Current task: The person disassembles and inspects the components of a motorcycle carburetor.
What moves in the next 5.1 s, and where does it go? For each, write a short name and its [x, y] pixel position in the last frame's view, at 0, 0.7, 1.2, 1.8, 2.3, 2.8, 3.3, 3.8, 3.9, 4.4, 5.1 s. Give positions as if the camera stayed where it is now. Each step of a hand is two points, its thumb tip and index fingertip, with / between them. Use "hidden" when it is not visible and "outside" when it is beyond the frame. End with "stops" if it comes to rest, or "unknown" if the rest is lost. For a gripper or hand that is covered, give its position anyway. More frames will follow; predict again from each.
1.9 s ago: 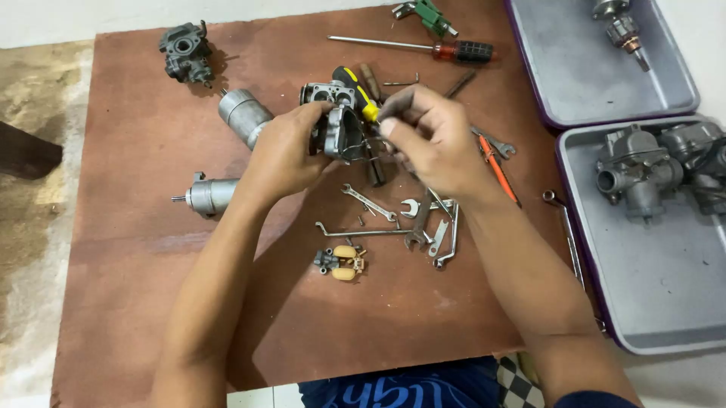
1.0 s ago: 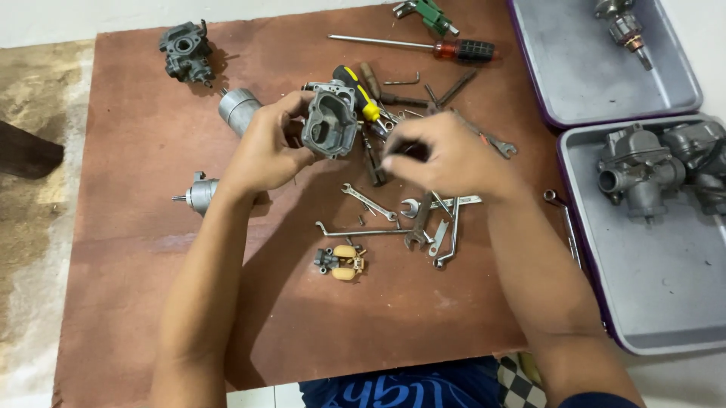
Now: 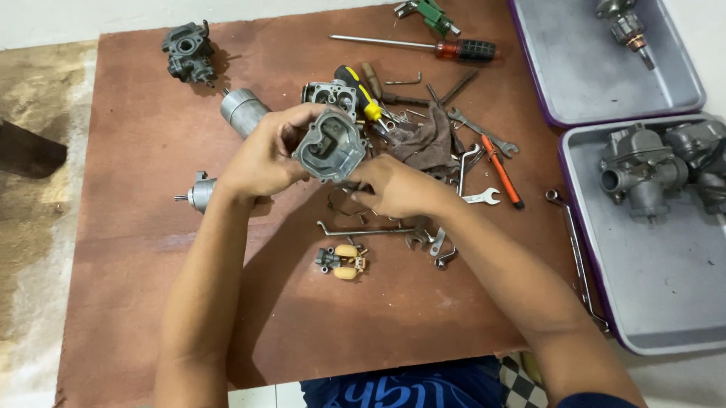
grey metal carburetor float bowl: [330, 145] [324, 136] [318, 140] [314, 185] [312, 185] [323, 188] [331, 193] [334, 195] [335, 194] [338, 209] [338, 209]
thin black rubber gasket ring: [346, 202] [351, 201] [378, 176] [392, 165] [391, 163] [388, 166] [388, 165] [389, 164] [391, 163] [372, 149] [362, 150]
left hand: [329, 171]/[343, 120] [319, 163]/[333, 113] [303, 166]/[322, 123] [287, 197]/[313, 166] [285, 199]/[285, 178] [293, 191]/[298, 175] [307, 187]/[310, 167] [311, 190]/[316, 166] [312, 192]/[317, 168] [369, 183]/[344, 133] [355, 157]/[340, 156]
right hand: [355, 198]/[343, 181] [359, 192]/[333, 169] [390, 176]/[374, 161] [408, 161]/[393, 142] [408, 159]/[389, 139] [404, 161]/[386, 142] [404, 161]/[385, 142] [402, 161]/[384, 144] [401, 159]/[384, 142] [397, 140]/[386, 125] [384, 149]/[370, 139]

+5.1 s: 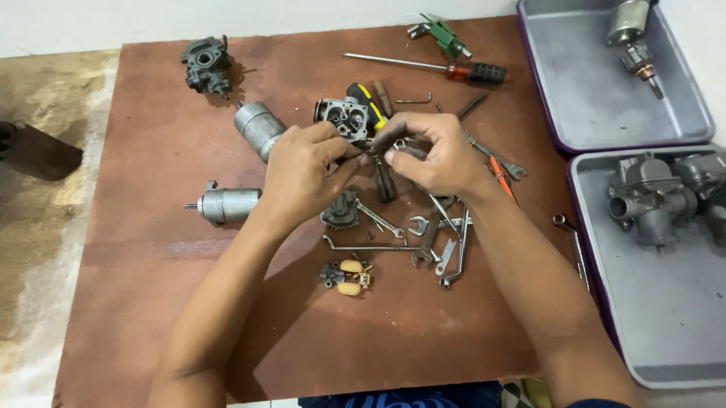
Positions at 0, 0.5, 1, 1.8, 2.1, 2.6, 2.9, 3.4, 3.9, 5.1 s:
thin black rubber gasket ring: [372, 156] [374, 157] [384, 162] [378, 159] [378, 160] [388, 172] [388, 180] [383, 169] [386, 176] [388, 174]
left hand: [365, 162]/[351, 160] [364, 159]/[357, 161] [376, 171]/[363, 167] [369, 168]/[358, 166] [369, 169]/[355, 168] [372, 177]/[360, 175] [370, 175]/[357, 176] [372, 174]/[358, 173] [371, 182]/[360, 179] [371, 180]/[357, 179]
right hand: [392, 155]/[380, 146] [386, 158]/[382, 153] [398, 159]/[388, 159] [389, 166]/[382, 153] [385, 162]/[388, 144] [402, 148]/[399, 146] [418, 137]/[415, 146] [393, 165]/[387, 167] [404, 168]/[395, 176] [403, 167]/[393, 172]

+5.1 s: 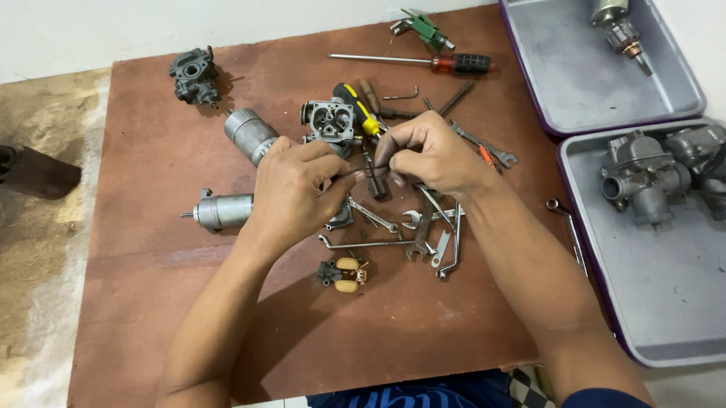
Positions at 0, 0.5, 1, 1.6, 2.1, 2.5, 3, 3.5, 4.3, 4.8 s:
thin black rubber gasket ring: [375, 172] [367, 170] [373, 170] [383, 185] [372, 188] [373, 194] [373, 189] [371, 194] stops
left hand: [358, 180]/[343, 180] [364, 182]/[354, 186] [357, 181]/[347, 185] [361, 195]/[355, 192] [363, 195]/[349, 190] [360, 203]/[360, 193] stops
right hand: [391, 164]/[381, 170] [379, 172]/[365, 163] [388, 177]/[365, 153] [390, 148]/[393, 149] [386, 178]/[370, 180] [381, 192]/[381, 200] [386, 190]/[383, 191] [377, 194]/[379, 195] [378, 192]/[377, 196] [383, 187]/[376, 193]

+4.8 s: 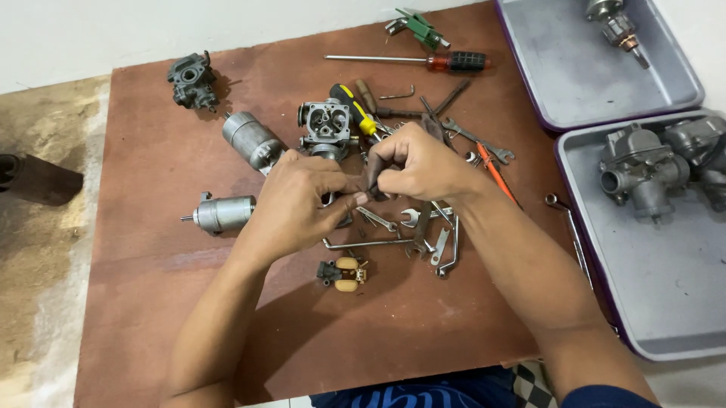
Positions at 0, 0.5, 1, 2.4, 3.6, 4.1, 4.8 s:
thin black rubber gasket ring: [370, 193] [368, 180] [371, 172] [373, 171] [369, 158] [371, 163] [375, 160]
left hand: [363, 202]/[354, 195] [357, 191]/[344, 190] [356, 182]/[343, 177] [361, 177]/[348, 176] [363, 174]/[347, 138] [357, 177]/[353, 168] [359, 169]/[350, 168]
right hand: [382, 185]/[375, 192] [385, 174]/[379, 178] [388, 170]/[383, 174] [386, 173]/[385, 180] [389, 155]/[374, 137] [384, 160]/[370, 133] [398, 152]/[386, 136]

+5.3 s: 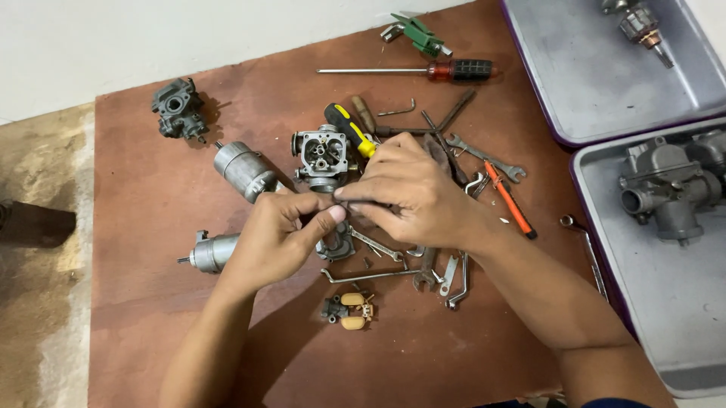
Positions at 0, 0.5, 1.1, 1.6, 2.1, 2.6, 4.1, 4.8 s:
thin black rubber gasket ring: [345, 204] [344, 208] [352, 198] [354, 203] [357, 203] [378, 202] [355, 204] [354, 202]
left hand: [343, 212]/[337, 220] [335, 217]/[345, 219] [338, 210]/[334, 229] [342, 214]/[341, 213] [345, 217]/[346, 212] [346, 221]/[346, 216] [345, 213]/[324, 205] [331, 200]/[317, 218]
right hand: [349, 212]/[341, 198] [355, 204]/[351, 193] [352, 210]/[346, 179] [372, 199]/[362, 189] [373, 199]/[370, 197] [401, 167]/[396, 181] [364, 191]/[362, 185] [371, 178]/[355, 177]

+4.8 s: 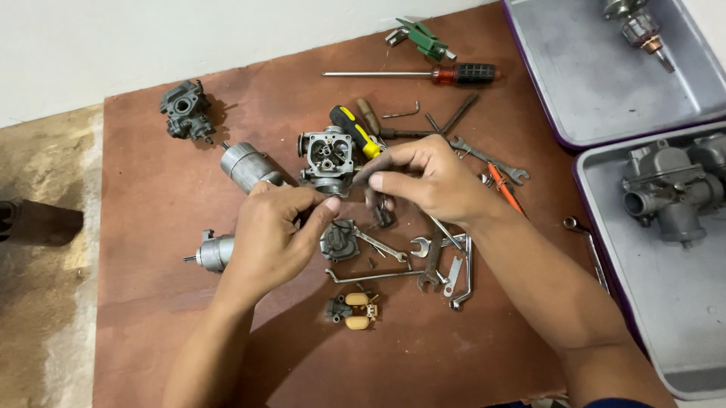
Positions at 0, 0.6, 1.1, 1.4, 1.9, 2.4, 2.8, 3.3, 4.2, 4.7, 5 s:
left hand: [335, 202]/[322, 220] [332, 197]/[321, 222] [334, 197]/[326, 212] [339, 203]/[330, 216] [345, 208]/[327, 227] [344, 209]/[331, 225] [339, 205]/[335, 215] [349, 211]/[343, 212] stops
right hand: [375, 181]/[359, 179] [379, 182]/[359, 161] [372, 186]/[352, 166] [356, 203]/[355, 194] [372, 203]/[367, 198] [362, 201]/[364, 191] [376, 183]/[371, 174] [362, 198]/[365, 192] [375, 186]/[374, 186] [380, 201]/[365, 186] [355, 209]/[358, 200]

